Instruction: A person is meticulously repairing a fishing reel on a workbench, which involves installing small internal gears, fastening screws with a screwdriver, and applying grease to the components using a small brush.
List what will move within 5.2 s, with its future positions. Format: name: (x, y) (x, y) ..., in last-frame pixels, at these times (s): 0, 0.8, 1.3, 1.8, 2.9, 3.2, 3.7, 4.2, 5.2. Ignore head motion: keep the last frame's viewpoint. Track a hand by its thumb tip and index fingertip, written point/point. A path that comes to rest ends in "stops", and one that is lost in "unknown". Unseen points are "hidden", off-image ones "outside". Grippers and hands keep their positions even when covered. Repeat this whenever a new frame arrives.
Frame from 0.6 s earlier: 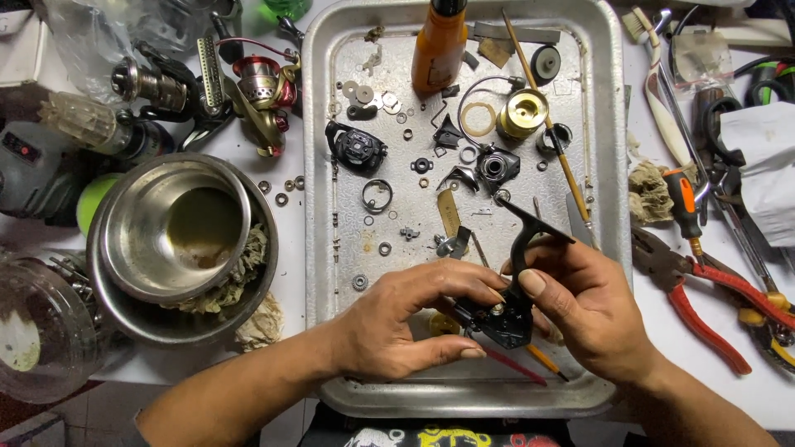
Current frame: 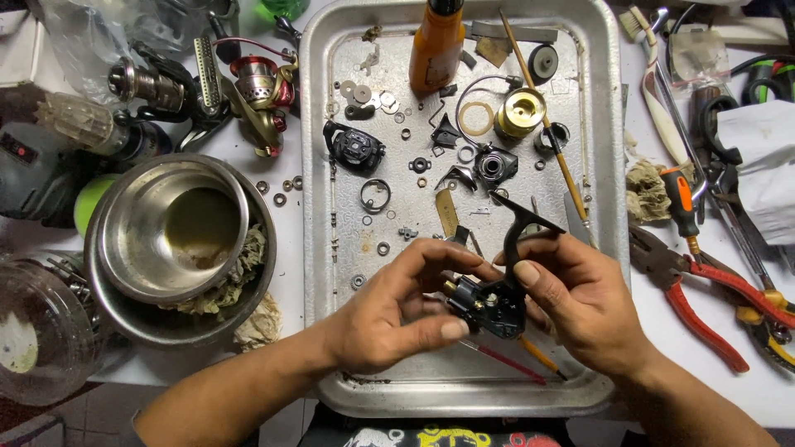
black fishing reel body: (497, 302) (451, 305) (389, 265) (354, 235) (362, 206) (368, 206) (370, 209) (369, 209) (362, 200)
white tissue sheet: (761, 161) (761, 161) (761, 161) (761, 161) outside outside outside outside outside
large red-handled combination pliers: (684, 281) (684, 281) (684, 281) (684, 281) (684, 281) (694, 284) (678, 301) stops
crumpled dirty rag: (646, 191) (646, 191) (646, 191) (646, 191) (646, 191) (646, 191) (646, 191) (646, 191) (700, 185)
orange and black screwdriver: (681, 204) (681, 204) (681, 204) (681, 204) (681, 204) (681, 204) (681, 204) (681, 204) (654, 179)
left hand: (460, 330)/(475, 266) (456, 292)/(485, 283) (328, 207)/(409, 229) (285, 185)/(371, 184) (313, 171)/(367, 163) (313, 172)/(370, 164) (314, 172)/(376, 166) (316, 173)/(374, 168) (312, 159)/(364, 157)
right hand: (522, 270)/(515, 260) (479, 302)/(473, 244) (651, 180)/(644, 173) (689, 178)/(702, 133) (789, 199)/outside (746, 251)/(782, 233) outside outside (744, 194)/(735, 162)

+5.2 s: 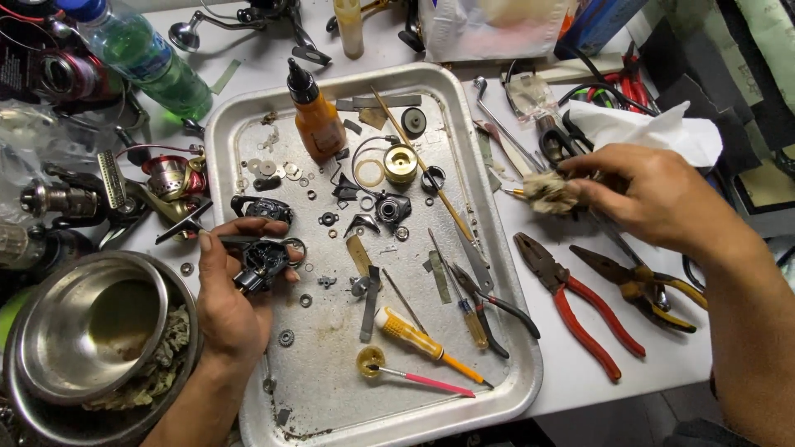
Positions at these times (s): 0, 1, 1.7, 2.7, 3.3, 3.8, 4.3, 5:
black fishing reel body: (262, 260) (268, 267) (270, 271) (273, 277) (275, 299) (274, 302) (270, 309) (302, 327)
white tissue sheet: (646, 132) (641, 56) (498, 112) stops
crumpled dirty rag: (549, 192) (511, 202) stops
orange and black screwdriver: (522, 194) (542, 234) stops
small red-handled pliers: (612, 182) (612, 182) (612, 182) (612, 182) (620, 172) (589, 191) (526, 230) (262, 393)
metal tweezers: hidden hidden (538, 176) (394, 308) stops
left hand: (205, 234)/(260, 223) (212, 244)/(273, 233) (214, 249)/(275, 233) (216, 257)/(279, 241) (204, 279)/(297, 260) (201, 267)/(294, 255) (210, 278)/(293, 259) (314, 370)/(310, 250)
right hand: (574, 194)/(567, 171) (641, 77)/(659, 52) (555, 195)/(574, 179) (526, 222)/(533, 214) (619, 154)/(648, 154) unknown

